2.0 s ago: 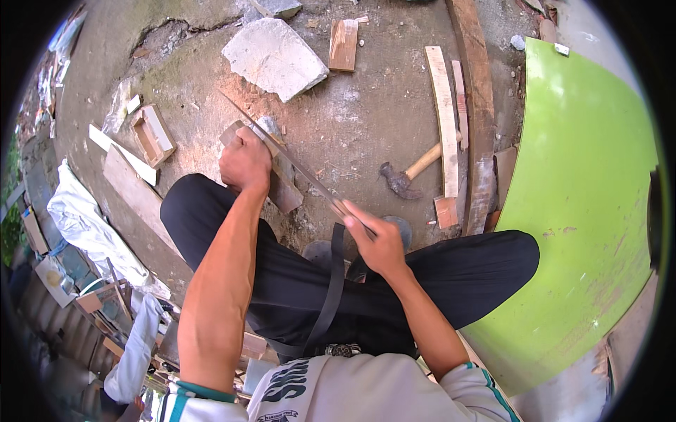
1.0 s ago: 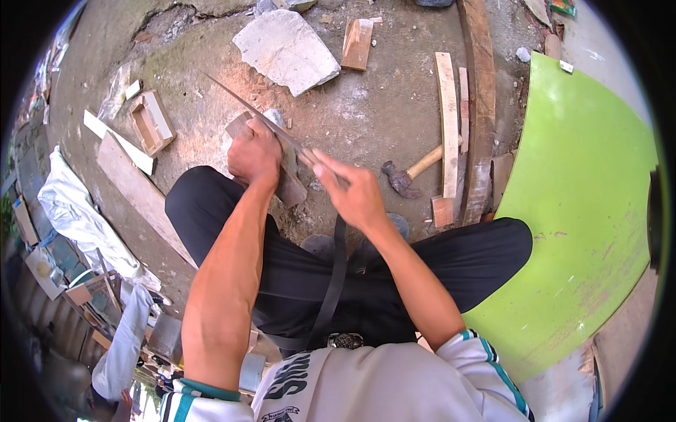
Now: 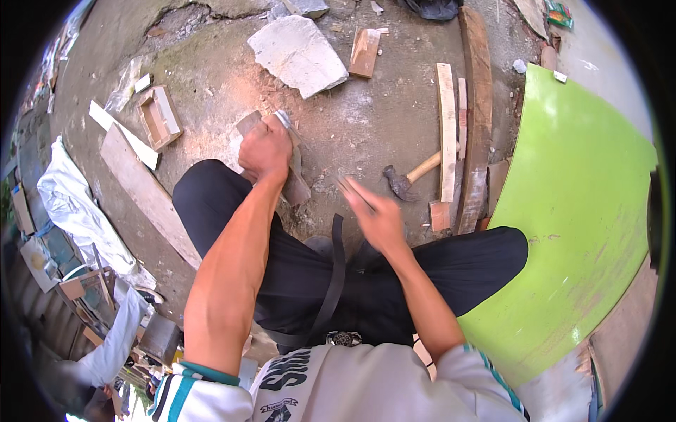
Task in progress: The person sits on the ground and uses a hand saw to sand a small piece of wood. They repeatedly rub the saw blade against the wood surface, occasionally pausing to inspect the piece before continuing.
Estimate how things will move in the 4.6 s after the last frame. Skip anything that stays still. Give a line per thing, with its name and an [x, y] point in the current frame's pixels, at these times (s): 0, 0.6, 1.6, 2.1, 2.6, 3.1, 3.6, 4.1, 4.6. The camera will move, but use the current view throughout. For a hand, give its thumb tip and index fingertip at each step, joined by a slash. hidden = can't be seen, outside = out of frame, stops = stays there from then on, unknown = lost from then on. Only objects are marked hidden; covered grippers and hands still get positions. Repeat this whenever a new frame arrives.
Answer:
narrow hand saw with wooden handle: [312, 158] [321, 168] [369, 139] [354, 144] [161, 159] [148, 205] [202, 210] [231, 112] [298, 78]
small tan wooden batten: [266, 158] [261, 155] [265, 139] [279, 158] [209, 220] [206, 237] [208, 250] [274, 224] [258, 178]
left hand: [264, 115]/[266, 131] [260, 116]/[259, 129] [283, 118]/[264, 115] [231, 100]/[271, 99] [112, 151]/[188, 131] [125, 191]/[191, 160] [124, 230]/[170, 203] [247, 190]/[245, 169] [292, 123]/[272, 120]
right hand: [346, 193]/[346, 177] [352, 209]/[352, 189] [393, 194]/[392, 177] [389, 216]/[393, 181] [161, 208]/[189, 138] [178, 221]/[184, 191] [162, 202]/[176, 207] [252, 118]/[252, 121] [313, 93]/[307, 86]

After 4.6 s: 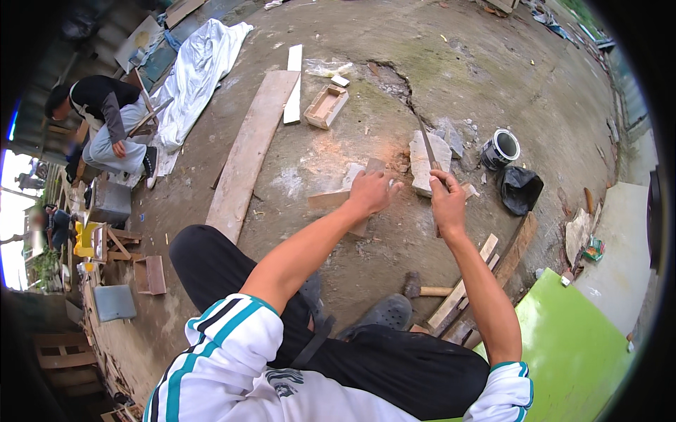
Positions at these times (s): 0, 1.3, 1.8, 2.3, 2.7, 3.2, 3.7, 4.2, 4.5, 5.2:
narrow hand saw with wooden handle: [433, 167] [425, 177] [414, 197] [392, 192] [403, 192] [396, 202] [397, 230] [387, 218] [390, 202] [389, 219]
left hand: [400, 189]/[388, 179] [392, 192]/[388, 189] [394, 181]/[376, 191] [390, 176]/[372, 188] [382, 171]/[368, 183] [385, 175]/[375, 187] [392, 179]/[379, 186] [384, 179]/[374, 187] [380, 178]/[370, 187] [378, 176]/[367, 185]
right hand: [433, 179]/[431, 176] [425, 196]/[429, 200] [407, 226]/[410, 227] [391, 224]/[396, 223] [398, 224]/[402, 223] [391, 235]/[395, 238] [383, 262]/[393, 260] [382, 245]/[388, 246] [382, 238]/[388, 237] [387, 249]/[387, 249]

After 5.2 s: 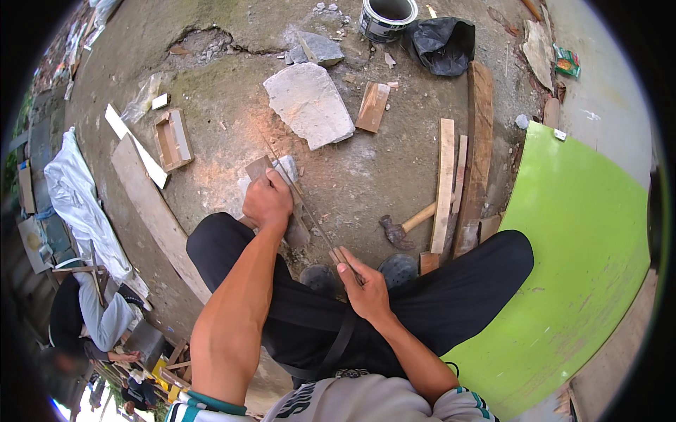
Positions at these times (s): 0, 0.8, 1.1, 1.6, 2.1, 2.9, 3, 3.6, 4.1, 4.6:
narrow hand saw with wooden handle: [314, 218] [315, 219] [299, 193] [321, 222] [322, 227] [320, 225] [297, 188] [329, 239] [301, 189] [302, 198]
right hand: [335, 259]/[337, 243] [338, 257]/[340, 242] [332, 239]/[333, 225] [347, 260]/[348, 246] [345, 260]/[347, 242] [338, 248]/[340, 232] [325, 226]/[330, 211] [347, 268]/[348, 249] [329, 234]/[329, 220] [331, 242]/[334, 225]

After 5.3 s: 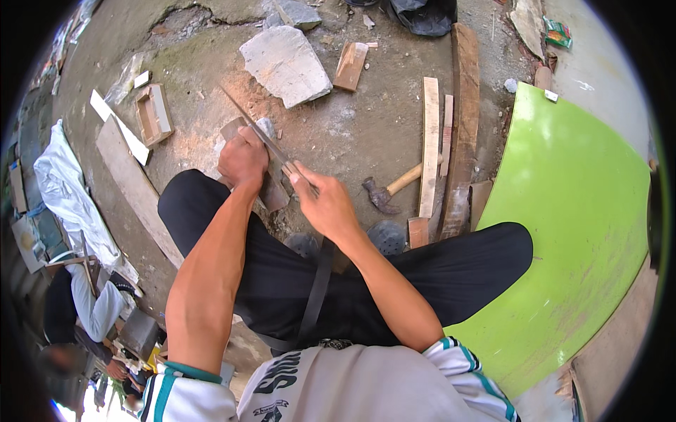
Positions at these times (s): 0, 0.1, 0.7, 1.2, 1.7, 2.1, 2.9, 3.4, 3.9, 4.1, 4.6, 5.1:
narrow hand saw with wooden handle: [272, 146] [291, 181] [271, 146] [289, 173] [302, 190] [291, 174] [270, 145] [293, 178] [317, 155] [355, 150] [342, 123] [278, 119]
small tan wooden batten: [246, 169] [243, 170] [247, 167] [245, 170] [248, 168] [245, 169] [246, 167] [244, 169] [240, 159] [254, 159] [253, 168] [257, 251]
left hand: [241, 128]/[244, 147] [240, 129]/[243, 147] [246, 126]/[249, 145] [241, 129]/[244, 148] [244, 127]/[245, 145] [242, 129]/[244, 147] [243, 128]/[246, 147] [242, 127]/[244, 146] [249, 115]/[244, 130] [286, 143]/[266, 130] [285, 165]/[260, 133] [253, 254]/[254, 202]
right hand: [301, 188]/[306, 176] [316, 215]/[319, 200] [302, 186]/[306, 174] [320, 214]/[321, 199] [320, 211]/[318, 195] [314, 205]/[317, 192] [297, 179]/[302, 169] [314, 210]/[317, 193] [344, 199]/[350, 175] [380, 202]/[385, 177] [366, 181]/[380, 147] [322, 205]/[336, 151]

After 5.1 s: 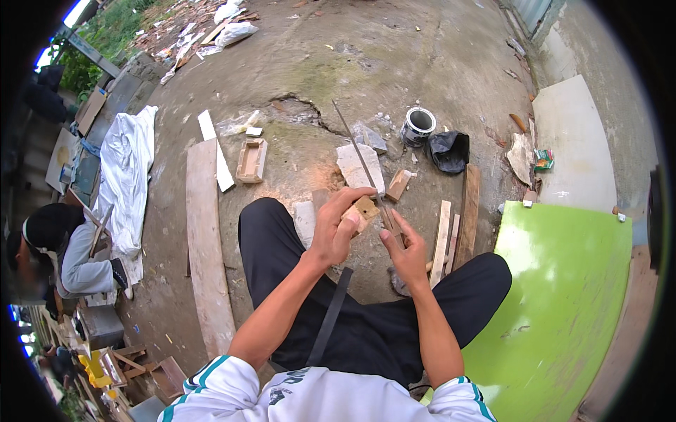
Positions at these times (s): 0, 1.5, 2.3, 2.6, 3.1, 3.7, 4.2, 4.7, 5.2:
narrow hand saw with wooden handle: [371, 181] [378, 218] [382, 211] [384, 204] [371, 226] [358, 225] [356, 240] [354, 235] [345, 220]
small tan wooden batten: [358, 216] [313, 217] [324, 214] [349, 235] [315, 225] [306, 227] [312, 226] [311, 226] [318, 226]
flat dark brown wooden slat: [321, 211] [321, 211] [333, 239] [354, 251] stops
left hand: [358, 213]/[369, 191] [341, 222]/[324, 197] [343, 221]/[323, 200] [360, 238]/[352, 220] [334, 223]/[326, 207] [327, 198]/[320, 207] [326, 201]/[320, 211] stops
right hand: [379, 232]/[390, 212] [375, 244]/[387, 234] [381, 239]/[391, 229] [384, 234]/[394, 225] [374, 251]/[382, 239] [365, 248]/[367, 244] [371, 263]/[370, 259] [369, 254]/[369, 250] [364, 245]/[363, 245]

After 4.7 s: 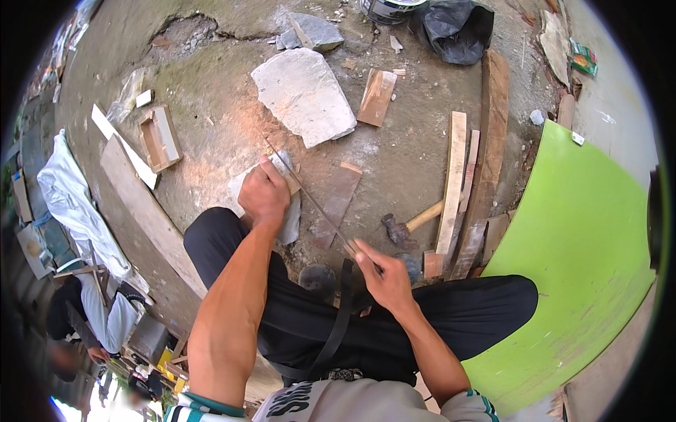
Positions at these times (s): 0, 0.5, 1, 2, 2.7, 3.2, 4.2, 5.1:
narrow hand saw with wooden handle: [326, 216] [308, 185] [302, 183] [330, 216] [332, 214] [330, 224] [352, 262] [349, 255]
right hand: [353, 248]/[354, 231] [345, 227]/[344, 215] [336, 227]/[338, 211] [350, 242]/[349, 225] [361, 250]/[362, 234] [366, 291]/[363, 253] [372, 309]/[378, 285] [374, 303]/[375, 276]

